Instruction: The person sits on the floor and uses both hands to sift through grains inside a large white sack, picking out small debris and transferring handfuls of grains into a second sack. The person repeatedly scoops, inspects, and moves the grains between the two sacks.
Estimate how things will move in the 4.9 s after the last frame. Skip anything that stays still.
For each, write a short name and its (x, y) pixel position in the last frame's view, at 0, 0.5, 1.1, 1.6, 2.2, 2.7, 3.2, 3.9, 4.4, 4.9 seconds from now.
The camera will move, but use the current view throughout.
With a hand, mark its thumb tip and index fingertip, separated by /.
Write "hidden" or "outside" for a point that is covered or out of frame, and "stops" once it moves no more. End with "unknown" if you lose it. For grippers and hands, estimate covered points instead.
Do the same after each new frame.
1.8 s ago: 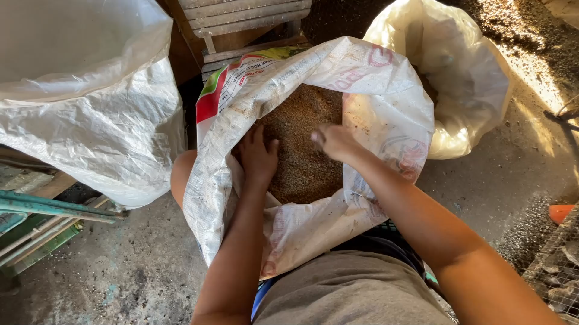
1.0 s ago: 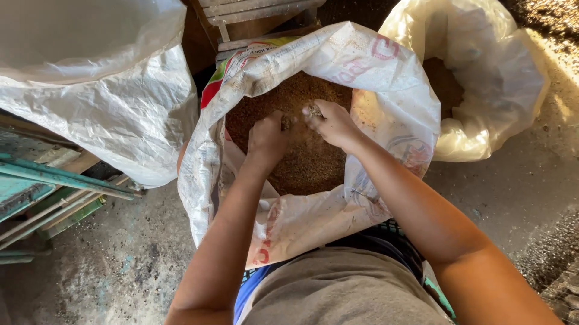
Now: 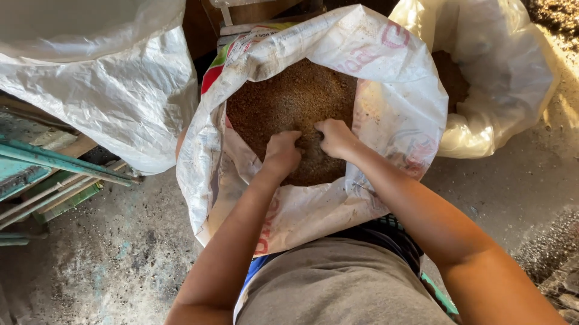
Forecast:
brown feed grains: (306, 134) (301, 121) (299, 122) (300, 133) (301, 120) (299, 121) (291, 124) (301, 129) (299, 124) (301, 117)
left hand: (297, 147)/(296, 133) (290, 120)/(291, 112) (287, 110)/(289, 114) (281, 155)/(284, 139) (287, 113)/(290, 114) (287, 111)/(292, 116) (275, 111)/(286, 110) (283, 146)/(284, 143) (299, 111)/(286, 113) (292, 99)/(284, 108)
right hand: (324, 142)/(318, 128) (318, 110)/(307, 104) (309, 105)/(302, 104) (313, 152)/(307, 136) (316, 106)/(308, 98) (308, 101)/(299, 102) (293, 125)/(285, 123) (314, 107)/(322, 123) (299, 116)/(309, 110) (305, 91)/(299, 99)

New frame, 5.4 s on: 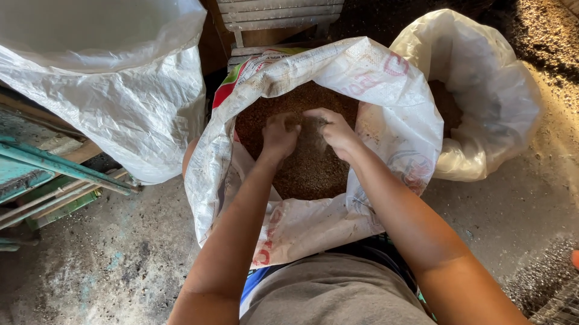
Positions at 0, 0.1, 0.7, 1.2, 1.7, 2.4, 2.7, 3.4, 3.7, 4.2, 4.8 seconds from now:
left hand: (297, 124)/(292, 115) (293, 125)/(280, 117) (302, 124)/(291, 124) (288, 113)/(289, 128) (304, 126)/(297, 137) (308, 116)/(286, 118) (304, 120)/(294, 127) (286, 119)/(290, 108) (293, 117)/(293, 118) (292, 131)/(284, 139) (277, 141)/(271, 139)
right hand: (318, 129)/(303, 113) (320, 127)/(315, 115) (305, 126)/(316, 113) (317, 108)/(318, 124) (312, 132)/(316, 135) (313, 120)/(314, 117) (311, 112)/(307, 128) (315, 107)/(307, 106) (312, 105)/(309, 114) (321, 168)/(320, 154) (321, 128)/(317, 127)

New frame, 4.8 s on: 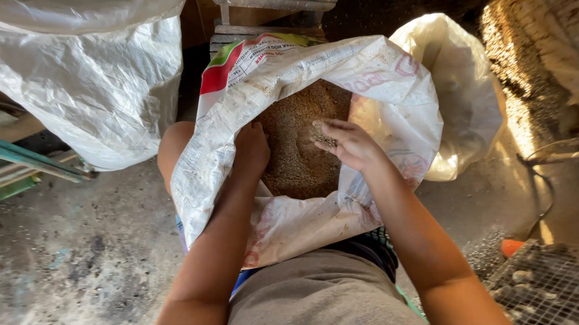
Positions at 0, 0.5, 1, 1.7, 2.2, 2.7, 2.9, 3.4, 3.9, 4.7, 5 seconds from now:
brown feed grains: (312, 137) (308, 140) (308, 141) (306, 141) (305, 140) (306, 141) (307, 141) (301, 141) (305, 138) (297, 136) (304, 127)
left hand: (266, 134)/(258, 130) (267, 134)/(261, 121) (268, 133)/(259, 117) (266, 132)/(257, 119) (267, 130)/(258, 121) (266, 130)/(258, 121) (266, 130)/(258, 124) (267, 131)/(259, 123) (270, 142)/(258, 122) (282, 111)/(267, 107) (308, 109)/(284, 108)
right hand: (322, 125)/(315, 123) (324, 136)/(316, 128) (337, 122)/(324, 136) (332, 129)/(324, 138) (333, 128)/(323, 136) (330, 133)/(325, 130) (340, 123)/(328, 138) (293, 141)/(303, 123) (301, 131)/(308, 125) (300, 105)/(306, 108) (305, 113)/(314, 102)

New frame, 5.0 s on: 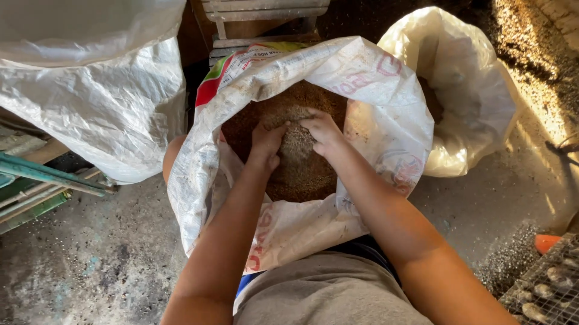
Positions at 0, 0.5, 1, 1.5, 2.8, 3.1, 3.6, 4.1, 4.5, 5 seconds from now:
left hand: (296, 115)/(276, 115) (281, 101)/(281, 123) (299, 120)/(275, 126) (280, 109)/(279, 124) (287, 121)/(277, 112) (275, 130)/(265, 125) (296, 129)/(279, 117) (282, 119)/(283, 109) (278, 115)/(283, 109) (282, 119)/(282, 111)
right hand: (294, 120)/(304, 108) (309, 98)/(301, 132) (295, 125)/(305, 121) (304, 97)/(300, 126) (300, 106)/(293, 116) (307, 116)/(308, 121) (299, 128)/(308, 115) (297, 116)/(288, 107) (296, 103)/(298, 106) (300, 121)/(294, 118)

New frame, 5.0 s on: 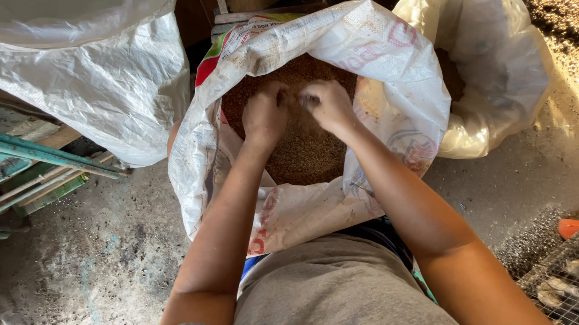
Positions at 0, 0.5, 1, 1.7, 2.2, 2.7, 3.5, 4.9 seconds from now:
brown feed grains: (298, 116) (298, 124) (303, 125) (305, 124) (305, 125) (306, 126) (301, 128) (300, 125)
left hand: (285, 100)/(284, 90) (263, 117)/(262, 105) (264, 116)/(264, 108) stops
right hand: (304, 101)/(298, 98) (299, 139)/(295, 135) (332, 100)/(322, 115) (343, 101)/(332, 121) (320, 118)/(325, 118) (330, 106)/(322, 122) (308, 151)/(304, 141) (305, 110)/(313, 114)

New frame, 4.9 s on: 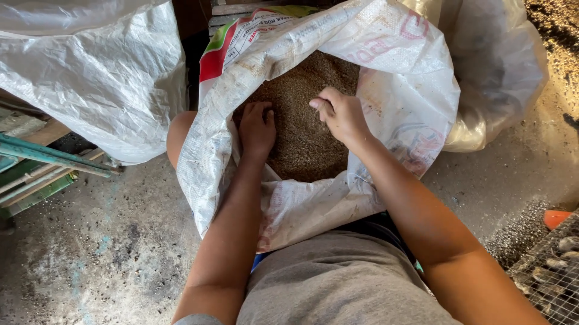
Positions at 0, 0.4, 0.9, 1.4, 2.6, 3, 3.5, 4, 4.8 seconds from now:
brown feed grains: (305, 117) (306, 116) (310, 120) (306, 119) (305, 117) (307, 125) (305, 115) (306, 114) (303, 105)
left hand: (266, 108)/(268, 102) (267, 108)/(269, 101) (269, 107)/(271, 102) (268, 107)/(271, 102) (267, 103)/(261, 104) (264, 99)/(255, 102) (266, 88)/(259, 92) (268, 93)/(265, 91) (305, 103)/(289, 91)
right hand: (311, 102)/(318, 106) (319, 102)/(314, 102) (331, 148)/(325, 145) (319, 116)/(323, 121) (310, 100)/(314, 109) (280, 96)/(281, 76) (287, 101)/(294, 95) (303, 69)/(305, 85) (306, 98)/(309, 82)

